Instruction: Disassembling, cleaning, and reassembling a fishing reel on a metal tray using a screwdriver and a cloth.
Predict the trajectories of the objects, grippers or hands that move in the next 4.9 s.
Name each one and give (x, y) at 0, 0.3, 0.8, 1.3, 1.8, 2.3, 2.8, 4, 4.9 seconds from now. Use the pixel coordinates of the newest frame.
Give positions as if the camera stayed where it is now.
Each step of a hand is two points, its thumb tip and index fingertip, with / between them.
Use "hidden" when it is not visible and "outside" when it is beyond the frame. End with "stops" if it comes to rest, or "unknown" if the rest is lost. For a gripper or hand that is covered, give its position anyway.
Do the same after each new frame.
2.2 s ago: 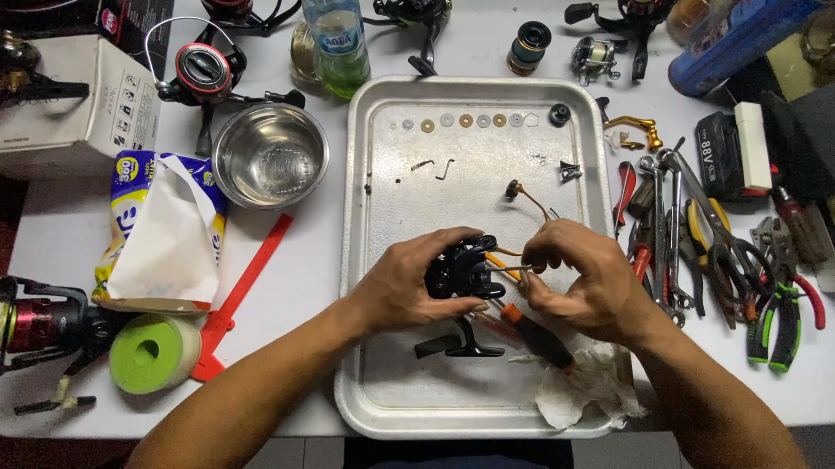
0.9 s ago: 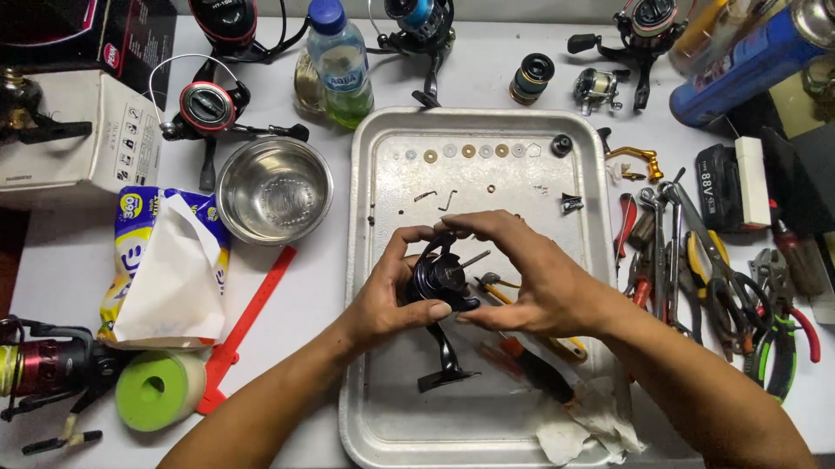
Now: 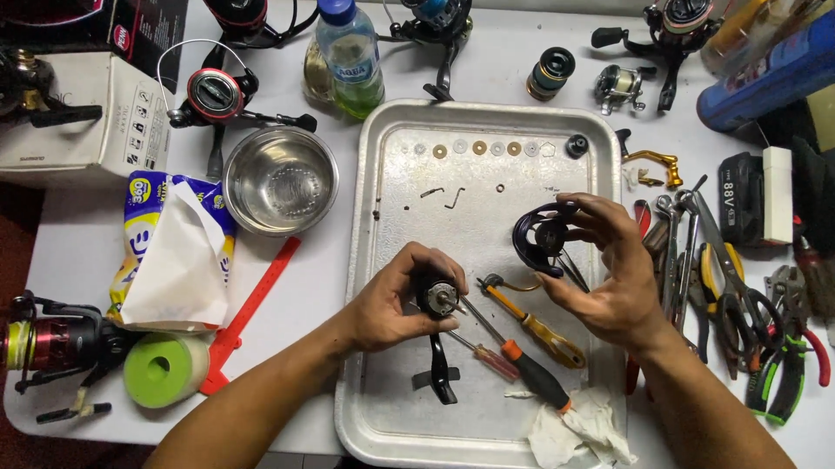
black reel body with shaft: (436, 296) (434, 290) (426, 278) (427, 275) (444, 295) (420, 275) (414, 263) (415, 239) (415, 239)
black reel rotor: (544, 238) (533, 246) (524, 246) (525, 251) (535, 250) (534, 249) (532, 245) (515, 273) (450, 274)
metal tweezers: (574, 271) (574, 271) (574, 271) (574, 271) (574, 271) (574, 271) (574, 271) hidden (560, 260)
left hand: (454, 325)/(449, 276) (451, 321)/(448, 271) (444, 308)/(438, 261) (448, 305)/(444, 256) (463, 318)/(469, 274) (431, 290)/(435, 256) (427, 275)/(430, 234) (421, 285)/(429, 213) (439, 288)/(451, 229)
right hand: (542, 279)/(582, 199) (530, 289)/(569, 215) (515, 281)/(551, 222) (517, 284)/(546, 235) (521, 285)/(575, 228) (521, 279)/(566, 218) (522, 278)/(567, 215) (511, 305)/(550, 236) (566, 268)/(579, 254)

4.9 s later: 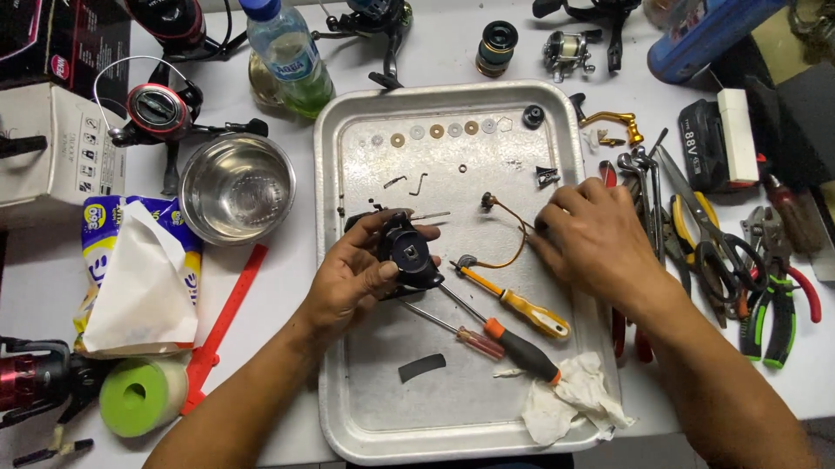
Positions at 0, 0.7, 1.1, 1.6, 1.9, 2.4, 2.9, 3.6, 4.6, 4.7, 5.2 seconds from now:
black reel rotor: (410, 254) (429, 275) (442, 280) (444, 281) (442, 283) (444, 284) (439, 281) (441, 281) (421, 260) stops
metal tweezers: (528, 231) (554, 221) (500, 281) (491, 285) (486, 282) (486, 285) (488, 275) (472, 278) (494, 162) (492, 162) (482, 172)
left hand: (398, 268)/(407, 210) (416, 291)/(421, 239) (439, 301)/(444, 247) (441, 304)/(446, 250) (435, 299)/(441, 245) (434, 298)/(444, 246) (434, 300)/(439, 246) (435, 303)/(437, 249) (419, 280)/(412, 224) stops
right hand: (537, 238)/(547, 223) (555, 237)/(575, 221) (494, 289)/(489, 278) (482, 290)/(480, 281) (478, 289)/(472, 281) (477, 289)/(477, 284) (485, 282)/(483, 270) (475, 285)/(481, 284) (495, 166)/(505, 156) (492, 167)/(501, 158) (486, 181)/(492, 170)

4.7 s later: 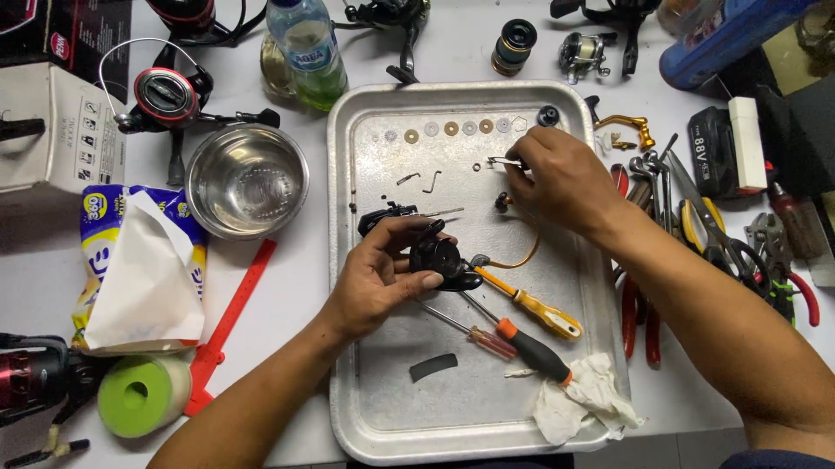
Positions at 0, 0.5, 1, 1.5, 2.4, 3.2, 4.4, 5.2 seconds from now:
black reel rotor: (441, 258) (439, 258) (439, 258) (439, 259) (439, 267) (439, 274) (419, 261) (422, 270)
metal tweezers: (509, 162) (499, 171) (491, 149) (504, 159) (503, 155) (528, 212) (542, 218) (542, 218)
crumpled white tissue: (583, 399) (583, 399) (583, 399) (583, 399) (583, 399) (583, 399) (583, 399) (603, 437)
left hand: (438, 278)/(430, 222) (437, 276)/(429, 220) (439, 278)/(430, 221) (436, 279)/(430, 219) (435, 286)/(437, 227) (427, 296)/(432, 236) (403, 262)/(421, 223) (404, 269)/(423, 230)
right hand: (508, 166)/(518, 158) (501, 180)/(509, 170) (499, 155)/(501, 146) (514, 166)/(517, 153) (508, 166)/(510, 151) (531, 221)/(539, 206) (571, 315)/(562, 294) (611, 447)/(587, 426)

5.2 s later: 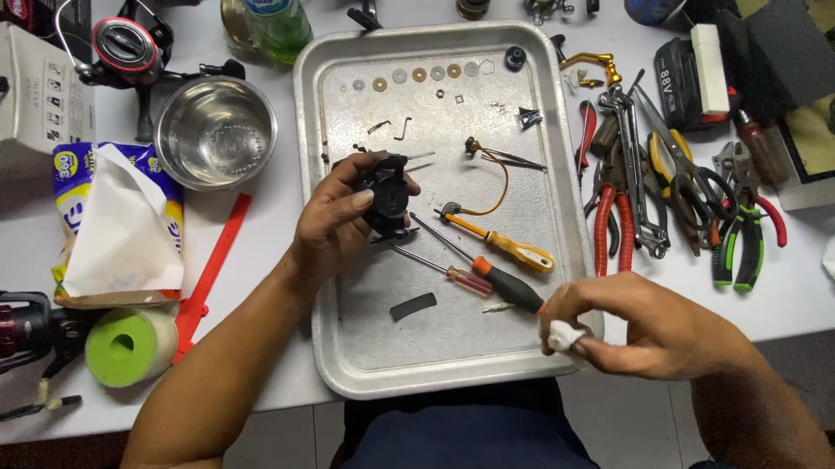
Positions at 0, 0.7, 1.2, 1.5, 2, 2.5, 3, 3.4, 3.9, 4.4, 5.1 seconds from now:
black reel rotor: (389, 199) (402, 208) (405, 203) (411, 206) (413, 199) (416, 201) (418, 204) (417, 200) (415, 203) (416, 202) (413, 195)
crumpled white tissue: (566, 337) (482, 245) (447, 211) (454, 206) (453, 210) (454, 229) (453, 236) (465, 222) (444, 201) (459, 200) (452, 199)
left hand: (369, 197)/(388, 162) (393, 223)/(405, 167) (405, 220)/(406, 165) (415, 233)/(411, 173) (422, 233)/(404, 169) (424, 234)/(404, 172) (422, 237)/(407, 175) (409, 216)/(410, 162) (414, 223)/(416, 168) (423, 227)/(410, 170) (416, 217)/(405, 165)
right hand: (573, 345)/(553, 334) (443, 200)/(431, 191) (426, 207)/(420, 205) (435, 201)/(433, 195) (434, 203)/(436, 199) (436, 196)/(437, 196) (439, 205)/(438, 205) (452, 183)/(445, 182) (435, 191)/(427, 190) (434, 198)/(435, 188) (432, 190)/(431, 188)

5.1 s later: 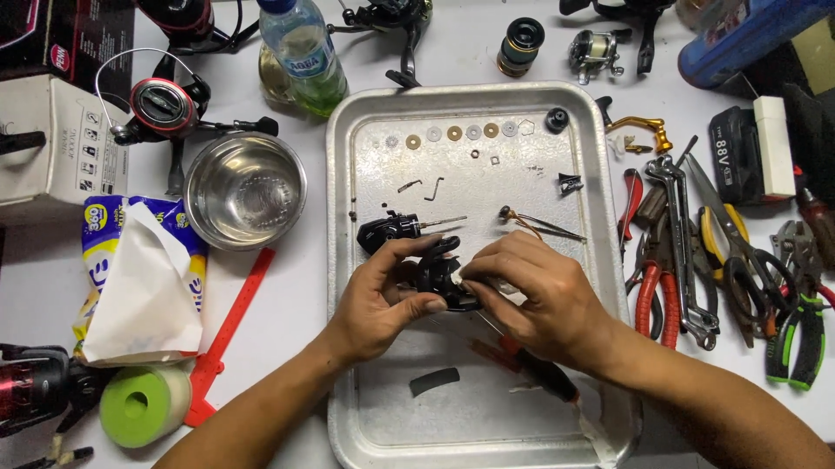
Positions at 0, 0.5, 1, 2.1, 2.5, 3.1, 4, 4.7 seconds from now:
crumpled white tissue: (485, 287) (496, 285) (490, 305) (492, 282) (486, 300) (484, 299) (459, 290) (479, 291)
left hand: (445, 301)/(436, 241) (449, 303)/(439, 242) (458, 311)/(440, 252) (441, 295)/(435, 231) (444, 304)/(450, 241) (444, 300)/(456, 248) (446, 302)/(452, 251) (446, 301)/(440, 244)
right hand: (465, 280)/(464, 277) (470, 276)/(466, 272) (468, 278)/(467, 278) (469, 276)/(467, 274) (464, 303)/(465, 296) (471, 294)/(471, 294) (464, 307)/(459, 297) (461, 287)/(461, 284)

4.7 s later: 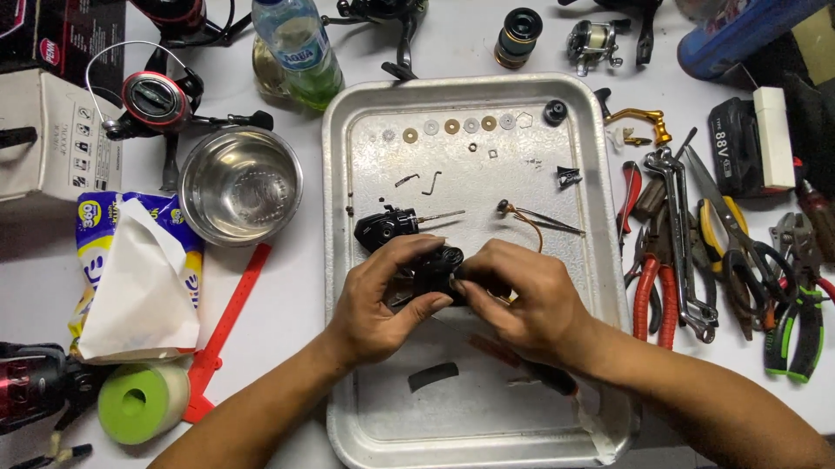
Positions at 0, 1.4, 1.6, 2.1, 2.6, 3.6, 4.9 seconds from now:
black reel rotor: (437, 272) (441, 289) (445, 286) (445, 280) stops
crumpled white tissue: (478, 287) (452, 293) (459, 282) (484, 286) stops
left hand: (445, 297)/(438, 240) (435, 293)/(453, 244) (440, 287)/(455, 242) (445, 287)/(457, 238) stops

